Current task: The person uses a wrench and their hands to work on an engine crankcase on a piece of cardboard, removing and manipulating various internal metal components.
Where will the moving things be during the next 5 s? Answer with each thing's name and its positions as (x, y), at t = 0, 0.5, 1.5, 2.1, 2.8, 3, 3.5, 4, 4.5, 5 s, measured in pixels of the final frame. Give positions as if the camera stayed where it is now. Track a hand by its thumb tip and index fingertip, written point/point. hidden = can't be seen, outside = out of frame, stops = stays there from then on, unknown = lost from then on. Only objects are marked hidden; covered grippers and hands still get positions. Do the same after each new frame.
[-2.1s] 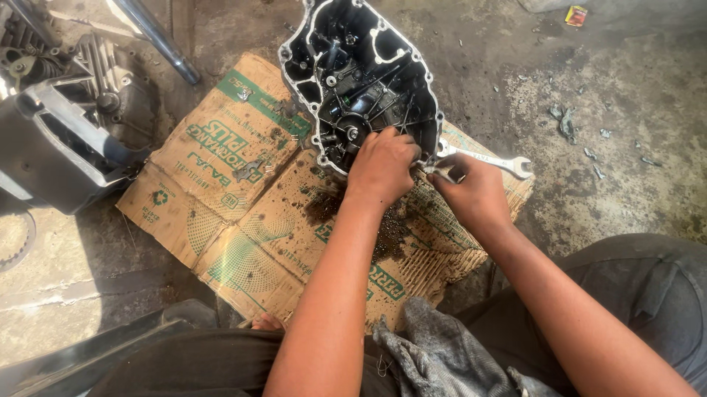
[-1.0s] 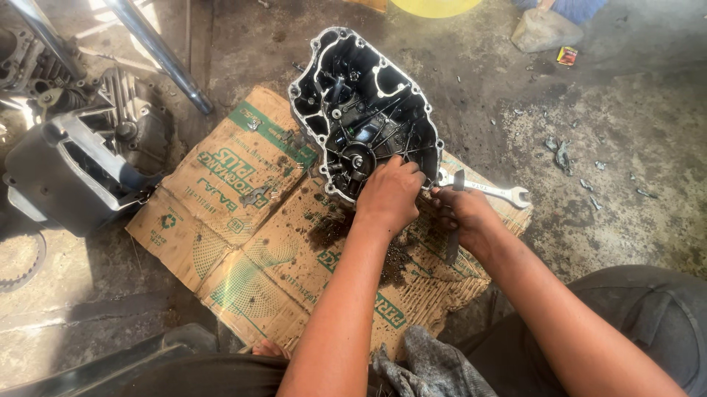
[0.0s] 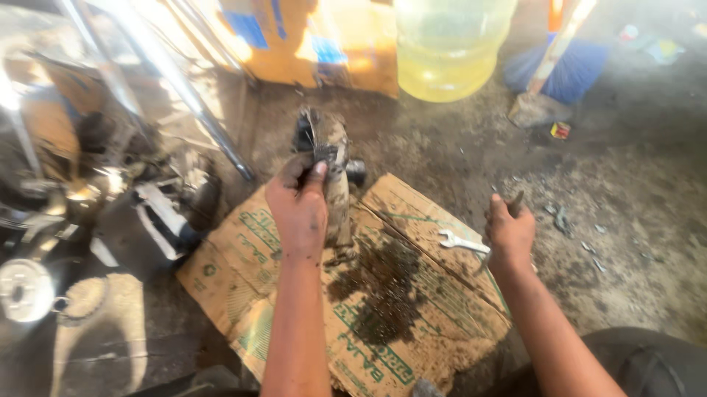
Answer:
aluminium engine crankcase cover: (329, 182) (357, 206) (399, 207) (422, 221) (419, 228) (421, 229) (393, 216) (342, 164) (370, 203) (415, 217)
flat steel scraper blade: (504, 226) (494, 221) (487, 192) (514, 185) (508, 185) (509, 191) (567, 171) (574, 166) (509, 188) (550, 178)
left hand: (320, 164)/(323, 156) (315, 160)/(320, 153) (391, 170)/(401, 167) (439, 182)/(443, 179) (435, 197)/(434, 194) (436, 198)/(436, 195) (383, 179)/(389, 179) (320, 132)/(322, 133) (445, 204)/(442, 202) (459, 292)/(473, 287)
right hand: (494, 194)/(494, 203) (481, 195)/(479, 203) (480, 181)/(478, 180) (504, 191)/(495, 170) (485, 189)/(494, 192) (481, 195)/(488, 193) (565, 165)/(565, 172) (572, 160)/(572, 170) (512, 187)/(514, 192) (547, 174)/(546, 177)

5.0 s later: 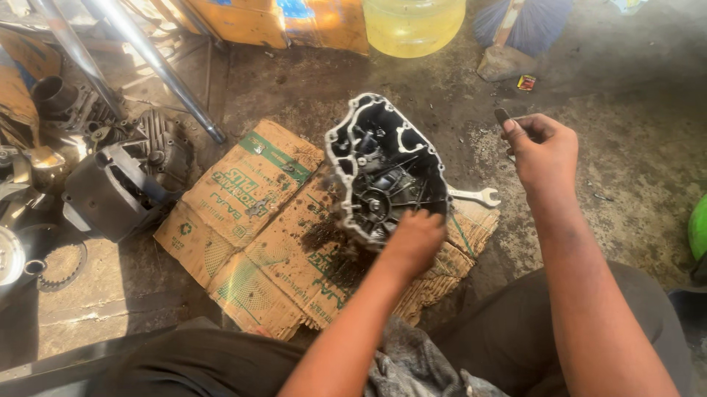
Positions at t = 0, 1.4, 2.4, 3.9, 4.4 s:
flat steel scraper blade: (507, 126) (454, 165) (447, 157) (452, 168) (455, 161)
left hand: (428, 241)/(441, 236) (350, 155)/(315, 123) (349, 153)/(316, 122) (349, 156)/(317, 127) (345, 156)/(313, 127)
right hand: (504, 122)/(504, 126) (447, 169)/(454, 166) (446, 164)/(452, 164) (445, 169)/(450, 166) (444, 161)/(449, 159)

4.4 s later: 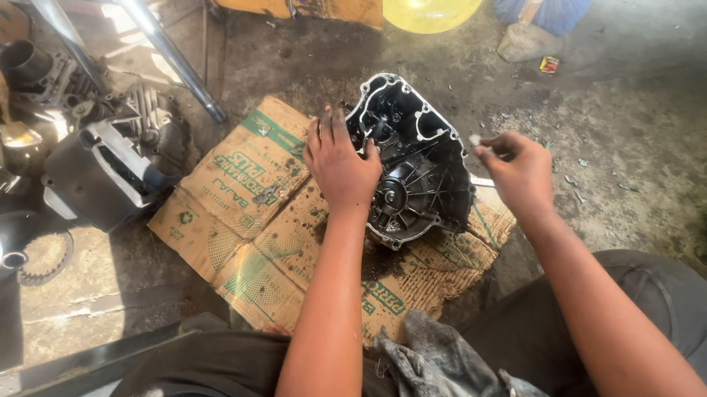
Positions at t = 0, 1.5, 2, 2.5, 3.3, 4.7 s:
aluminium engine crankcase cover: (407, 161) (405, 157) (397, 159) (395, 158) (387, 172) (357, 159)
flat steel scraper blade: (486, 148) (489, 142) (475, 185) (489, 192) (487, 194) (483, 178)
left hand: (367, 141)/(334, 108) (366, 140)/(336, 109) (358, 139)/(322, 116) (344, 142)/(306, 126) (345, 143)/(305, 125) (310, 147)/(285, 142)
right hand: (474, 148)/(479, 146) (494, 148)/(496, 155) (478, 189)/(488, 189) (489, 202)/(501, 207) (496, 195)/(485, 192) (484, 169)/(480, 184)

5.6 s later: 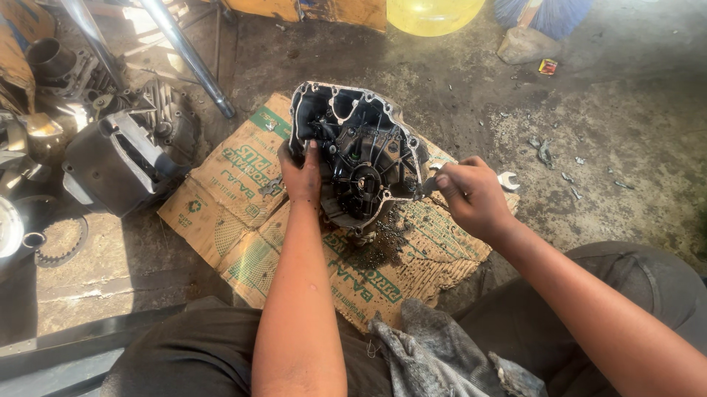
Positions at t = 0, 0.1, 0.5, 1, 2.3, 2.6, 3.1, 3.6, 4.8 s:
flat steel scraper blade: (440, 183) (443, 175) (461, 161) (442, 193) (443, 211) (427, 227) (462, 204) (432, 235) (450, 232)
right hand: (438, 177)/(442, 186) (438, 170)/(442, 183) (439, 170)/(446, 172) (426, 203)/(428, 185) (433, 195)/(435, 210) (429, 186)/(421, 201) (458, 176)/(452, 184) (444, 201)/(427, 208) (456, 200)/(441, 212)

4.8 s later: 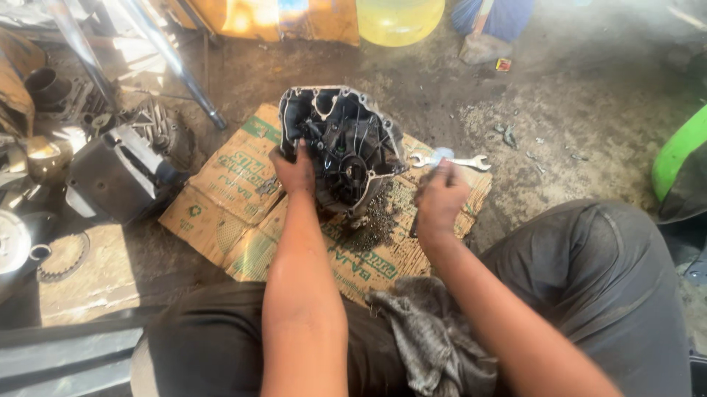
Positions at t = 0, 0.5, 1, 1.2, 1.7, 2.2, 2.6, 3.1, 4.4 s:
aluminium engine crankcase cover: (342, 152) (342, 146) (344, 150) (344, 148) (340, 141) (341, 139) (339, 145) (341, 141) (344, 137)
flat steel scraper blade: (431, 187) (416, 178) (434, 182) (446, 146) (413, 133) (412, 125) (422, 145) (426, 131) (436, 113)
right hand: (433, 159)/(421, 171) (423, 160)/(415, 174) (426, 160)/(416, 173) (455, 116)/(447, 124) (427, 133)/(424, 127) (428, 116)/(411, 121) (447, 144)/(427, 141) (425, 132)/(429, 134) (433, 113)/(422, 106)

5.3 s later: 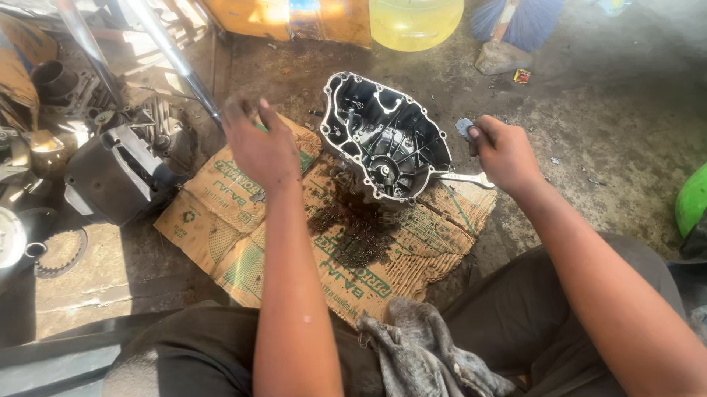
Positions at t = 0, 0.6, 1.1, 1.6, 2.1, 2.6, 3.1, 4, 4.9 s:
aluminium engine crankcase cover: (386, 137) (384, 130) (376, 130) (378, 130) (371, 138) stops
flat steel scraper blade: (472, 135) (459, 161) (452, 162) (452, 152) (465, 145) (442, 179) (446, 205) (473, 185) (469, 182)
left hand: (265, 104)/(246, 103) (432, 173)/(419, 127) (424, 185)/(427, 162) (418, 186)/(428, 160) (404, 218)/(419, 185) (406, 196)/(416, 193) (409, 197)/(413, 190) stops
right hand: (472, 133)/(477, 145) (463, 163)/(461, 163) (454, 161)/(450, 160) (454, 154)/(453, 154) (464, 145)/(464, 150) (439, 182)/(442, 178) (445, 197)/(447, 195) (455, 184)/(449, 184) (466, 185)/(451, 178)

